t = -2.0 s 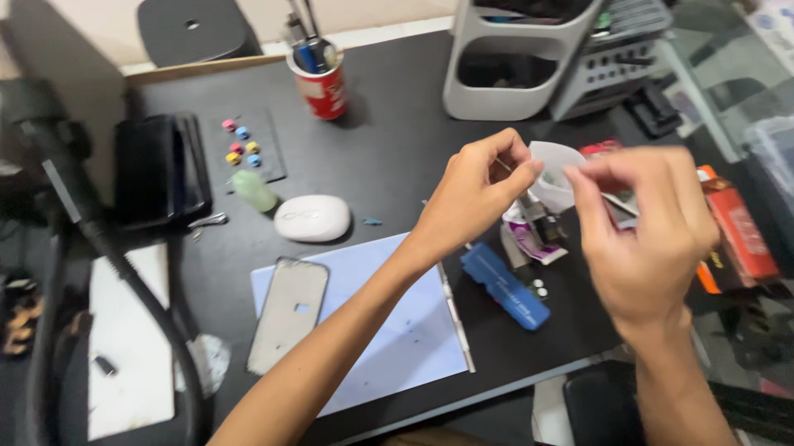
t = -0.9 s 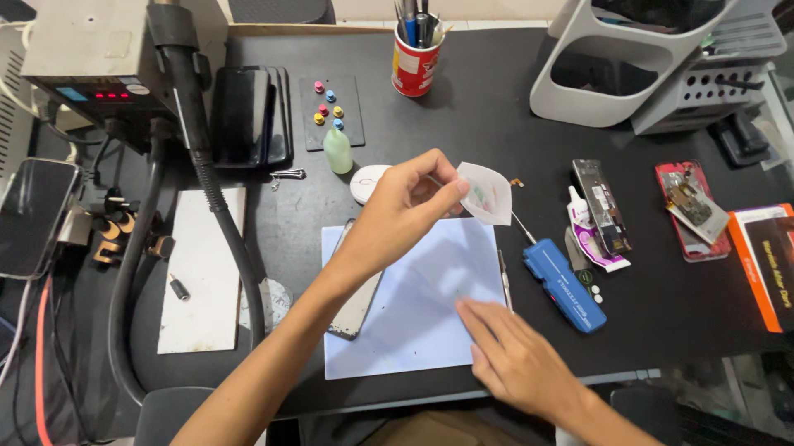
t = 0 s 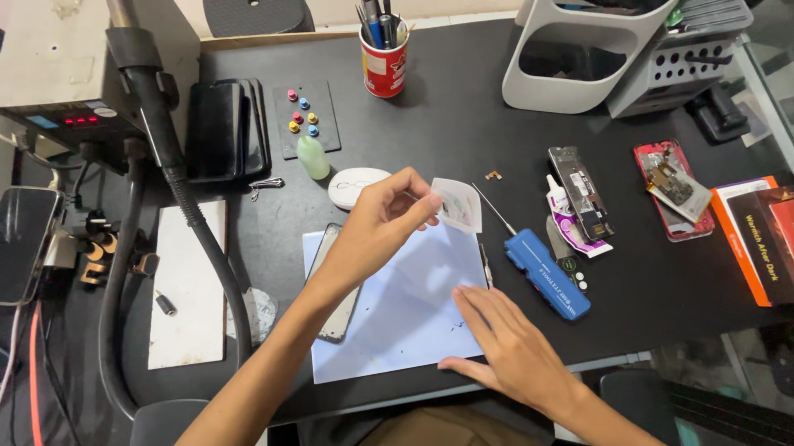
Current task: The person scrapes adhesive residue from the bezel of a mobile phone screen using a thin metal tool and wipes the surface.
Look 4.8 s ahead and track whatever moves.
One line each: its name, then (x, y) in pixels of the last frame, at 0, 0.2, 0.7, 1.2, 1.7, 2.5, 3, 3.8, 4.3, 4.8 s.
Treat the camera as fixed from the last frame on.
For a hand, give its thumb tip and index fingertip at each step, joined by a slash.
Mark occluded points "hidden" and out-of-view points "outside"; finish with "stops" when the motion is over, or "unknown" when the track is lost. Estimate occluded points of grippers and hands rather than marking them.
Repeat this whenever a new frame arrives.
white paper pouch: (457, 206) (456, 204) (456, 205) (461, 211) (460, 214) (476, 229) (474, 229) (462, 216) (464, 217) (471, 226)
left hand: (439, 200)/(433, 210) (437, 199)/(432, 209) (436, 202)/(431, 212) (440, 207)/(435, 219) (441, 211)/(436, 223) (458, 224)/(451, 232) (463, 227)/(453, 236) (440, 213)/(433, 224) (443, 215)/(438, 224) (453, 223)/(445, 233)
right hand: (444, 366)/(459, 298) (435, 387)/(451, 316) (431, 362)/(450, 292) (426, 370)/(451, 317) (470, 389)/(450, 353) (486, 231)/(497, 211) (477, 228)/(484, 216) (442, 384)/(421, 348) (485, 377)/(462, 346) (500, 292)/(499, 283)

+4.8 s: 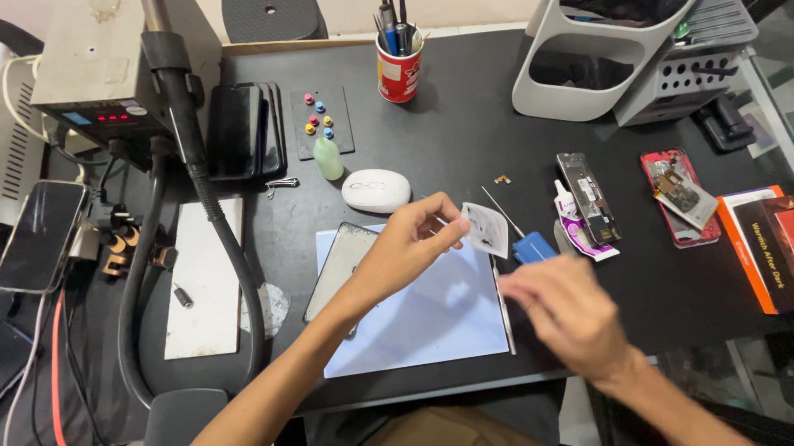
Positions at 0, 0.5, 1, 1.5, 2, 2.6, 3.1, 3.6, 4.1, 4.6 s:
white paper pouch: (485, 229) (494, 228) (487, 224) (487, 227) (509, 229) (535, 210) (573, 133) (522, 158) stops
phone screen panel: (588, 198) (588, 198) (588, 198) (588, 198) (588, 198) (588, 198) (588, 198) (588, 198) (713, 137) outside
left hand: (469, 225)/(460, 235) (469, 224)/(462, 235) (461, 220)/(453, 231) (462, 222)/(456, 233) (519, 209)/(509, 220) (567, 170)/(559, 176) (586, 197)/(577, 203) (595, 185)/(592, 174) (613, 168)/(615, 157) (692, 154)/(703, 121)
right hand: (513, 293)/(512, 285) (503, 273)/(490, 249) (433, 392)/(438, 342) (464, 382)/(447, 361) (538, 217)/(535, 196) (650, 157)/(649, 121) (660, 135)/(642, 92) (636, 153)/(629, 142) (606, 201)/(656, 161) (748, 178)/outside

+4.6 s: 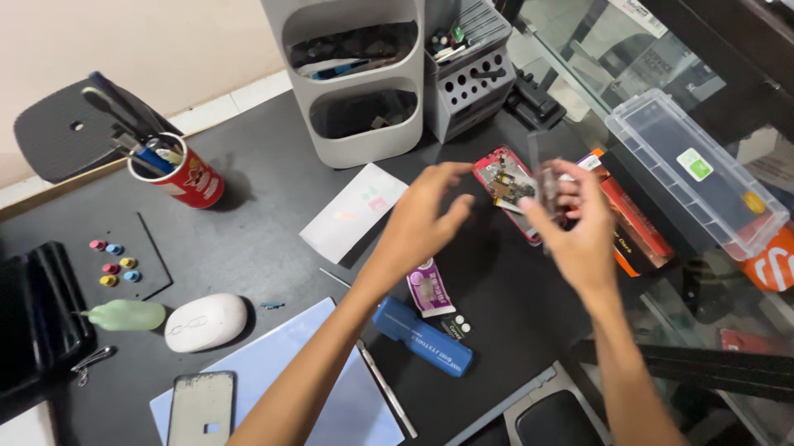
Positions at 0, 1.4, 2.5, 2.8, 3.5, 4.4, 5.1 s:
grey phone frame: (202, 415) (202, 415) (333, 382) (379, 336) (516, 201) stops
phone screen panel: (546, 188) (553, 182) (484, 231) (484, 231) hidden hidden hidden
blue rotary glue remover tool: (422, 336) (422, 336) (422, 336) (422, 336) (422, 336) (480, 275) (506, 280)
purple and white glue tube: (427, 285) (427, 285) (427, 285) (427, 285) (427, 285) (485, 232) (504, 240)
red cup of tools: (179, 172) (179, 172) (179, 172) (179, 172) (179, 172) (179, 172) (202, 159)
left hand: (469, 200)/(467, 165) (412, 257)/(409, 207) (318, 384)/(296, 335) (366, 364)/(347, 301) (380, 358)/(375, 332) (375, 282)/(368, 261) (230, 166)/(171, 149)
right hand: (522, 205)/(552, 164) (536, 210)/(574, 174) (324, 437)/(326, 364) (375, 392)/(383, 319) (480, 242)/(520, 198) (466, 302)/(480, 256) (406, 341)/(403, 305)

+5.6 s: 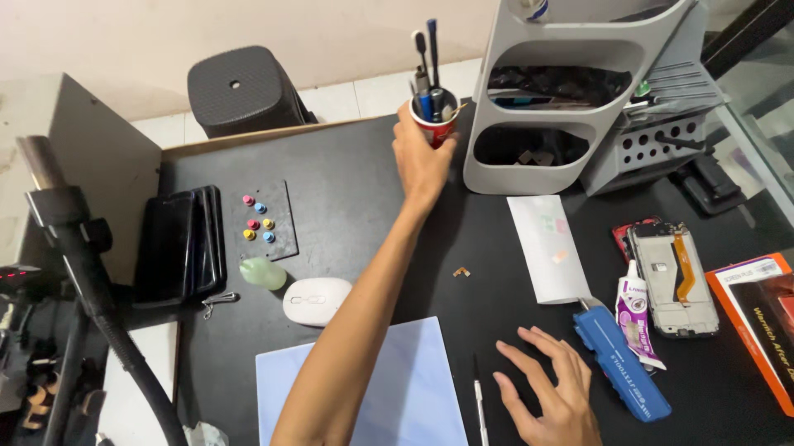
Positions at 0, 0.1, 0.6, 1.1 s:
red cup of tools: (435, 120) (447, 118) (431, 154) (431, 154)
small copper flex piece: (462, 271) (462, 271) (461, 277) (489, 291)
left hand: (456, 135)/(413, 98) (461, 141)/(416, 96) (441, 212)/(436, 176) (337, 333)/(344, 306)
right hand: (503, 381)/(506, 348) (502, 379)/(505, 347) (455, 333)/(454, 291) (490, 307)/(487, 291)

